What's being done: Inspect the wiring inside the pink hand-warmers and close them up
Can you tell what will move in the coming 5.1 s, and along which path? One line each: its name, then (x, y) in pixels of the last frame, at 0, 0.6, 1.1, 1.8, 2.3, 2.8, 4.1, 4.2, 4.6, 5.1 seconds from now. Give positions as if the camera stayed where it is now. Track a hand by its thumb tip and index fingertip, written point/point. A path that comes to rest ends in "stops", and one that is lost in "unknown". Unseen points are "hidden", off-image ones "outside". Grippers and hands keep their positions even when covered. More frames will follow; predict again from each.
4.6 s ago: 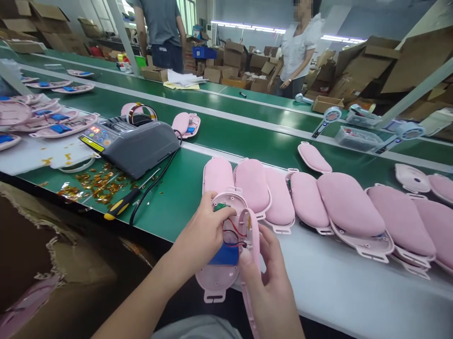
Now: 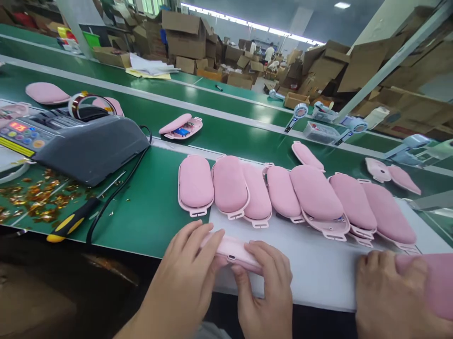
pink hand-warmer: (230, 253) (233, 238) (226, 244) (219, 226) (249, 137) (254, 139) stops
pink hand-warmer: (180, 127) (180, 127) (180, 127) (180, 127) (189, 130) (197, 133) (211, 253) (212, 256) (216, 262) (219, 252)
left hand: (217, 256)/(224, 238) (220, 244)/(225, 230) (218, 250)/(221, 236) (215, 235)/(218, 227) (230, 91)/(247, 92) (204, 136)/(188, 121) unknown
right hand: (238, 266)/(245, 249) (242, 248)/(241, 236) (239, 257)/(241, 241) (233, 247)/(235, 228) (261, 149)/(260, 141) (244, 121)/(246, 120) (194, 312)/(226, 237) (201, 309)/(229, 240) (252, 283)/(241, 244) (257, 259)/(248, 240)

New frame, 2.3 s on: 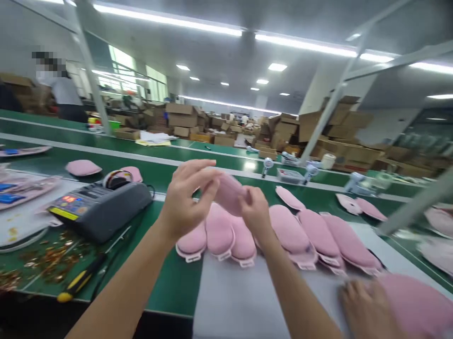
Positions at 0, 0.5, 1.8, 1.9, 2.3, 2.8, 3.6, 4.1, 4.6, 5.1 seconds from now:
pink hand-warmer: (228, 193) (238, 188) stops
pink hand-warmer: (186, 184) (193, 186) (207, 300) (208, 303) (213, 309) (215, 300) (221, 299) (221, 296) (219, 294) (214, 294)
left hand: (210, 186)/(217, 183) (199, 189)/(186, 179) unknown
right hand: (237, 200)/(236, 194) (228, 175)/(231, 174) outside/(218, 273) outside/(221, 277) (238, 307)/(231, 281) (244, 292)/(236, 276) (241, 279)/(227, 274) (233, 283)/(223, 279) (247, 295)/(234, 300) (235, 278)/(224, 285)

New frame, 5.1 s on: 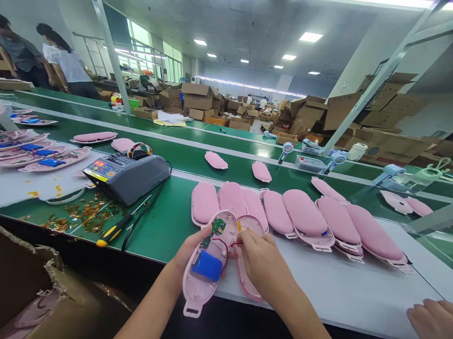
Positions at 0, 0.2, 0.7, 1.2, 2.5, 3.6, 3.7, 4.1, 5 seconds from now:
pink hand-warmer: (225, 259) (227, 257) (225, 251) (224, 248) (232, 250) (230, 267) (229, 269) (230, 268) (233, 274)
left hand: (214, 224)/(228, 249) (218, 235)/(230, 237) (220, 231)/(232, 219) (219, 229)/(226, 211) (218, 233)/(226, 213) (226, 246)/(229, 218) (227, 244)/(229, 218) (231, 242)/(232, 221) (229, 240)/(234, 224)
right hand: (248, 247)/(237, 251) (242, 241)/(233, 242) (243, 232)/(235, 229) (234, 233)/(227, 237) (261, 233)/(259, 239) (248, 246)/(245, 234) (243, 247)/(239, 235) (241, 251)/(237, 236) (236, 235)/(235, 248)

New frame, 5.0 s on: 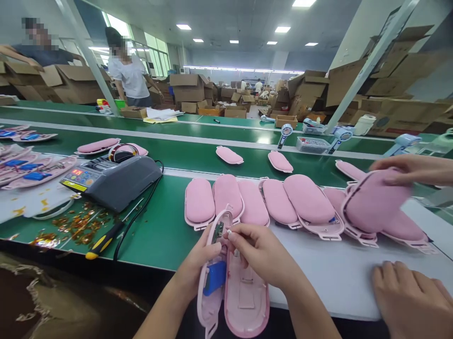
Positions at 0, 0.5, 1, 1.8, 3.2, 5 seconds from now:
pink hand-warmer: (228, 281) (229, 280) (230, 281) (231, 275) (221, 271) hidden
left hand: (221, 243)/(230, 221) (219, 248)/(228, 220) (215, 252)/(227, 217) (220, 237)/(236, 228) (205, 243)/(195, 218) unknown
right hand: (229, 235)/(229, 250) (231, 243)/(231, 251) (236, 243)/(233, 254) (251, 245)/(252, 228) (245, 267)/(247, 248) (286, 230)/(283, 227)

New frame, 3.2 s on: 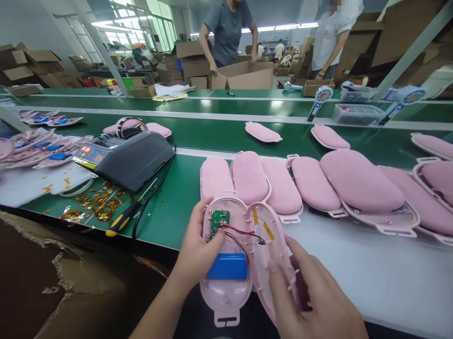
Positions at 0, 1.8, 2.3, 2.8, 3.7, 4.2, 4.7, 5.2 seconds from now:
pink hand-warmer: (246, 262) hidden hidden (234, 258) (233, 254) (232, 253) (237, 257) (238, 263)
black-handled screwdriver: hidden (341, 218) (367, 239) (332, 243) (245, 254) (247, 254) (349, 273) (327, 231)
right hand: (278, 261)/(278, 238) (327, 218)/(322, 214) (366, 250)/(354, 244) unknown

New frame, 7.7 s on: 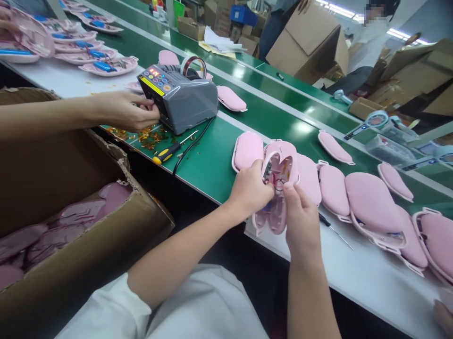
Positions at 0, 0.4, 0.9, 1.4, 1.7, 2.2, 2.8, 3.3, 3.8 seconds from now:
pink hand-warmer: (274, 191) (273, 193) (278, 197) (280, 197) (279, 197) (276, 204) (282, 203) (276, 203) (274, 200)
left hand: (269, 184)/(269, 177) (260, 183)/(261, 179) (255, 185)/(255, 163) (269, 199)/(261, 178) (265, 196)/(264, 182) (259, 187)/(257, 173) (269, 194)/(274, 180) (263, 189)/(263, 177) (260, 188)/(261, 178)
right hand: (287, 185)/(275, 180) (290, 183)/(289, 176) (320, 188)/(297, 178) (321, 185)/(295, 173) (323, 190)/(296, 181) (298, 204)/(298, 191) (295, 206)/(293, 189) (290, 200)/(287, 185) (292, 196)/(285, 192)

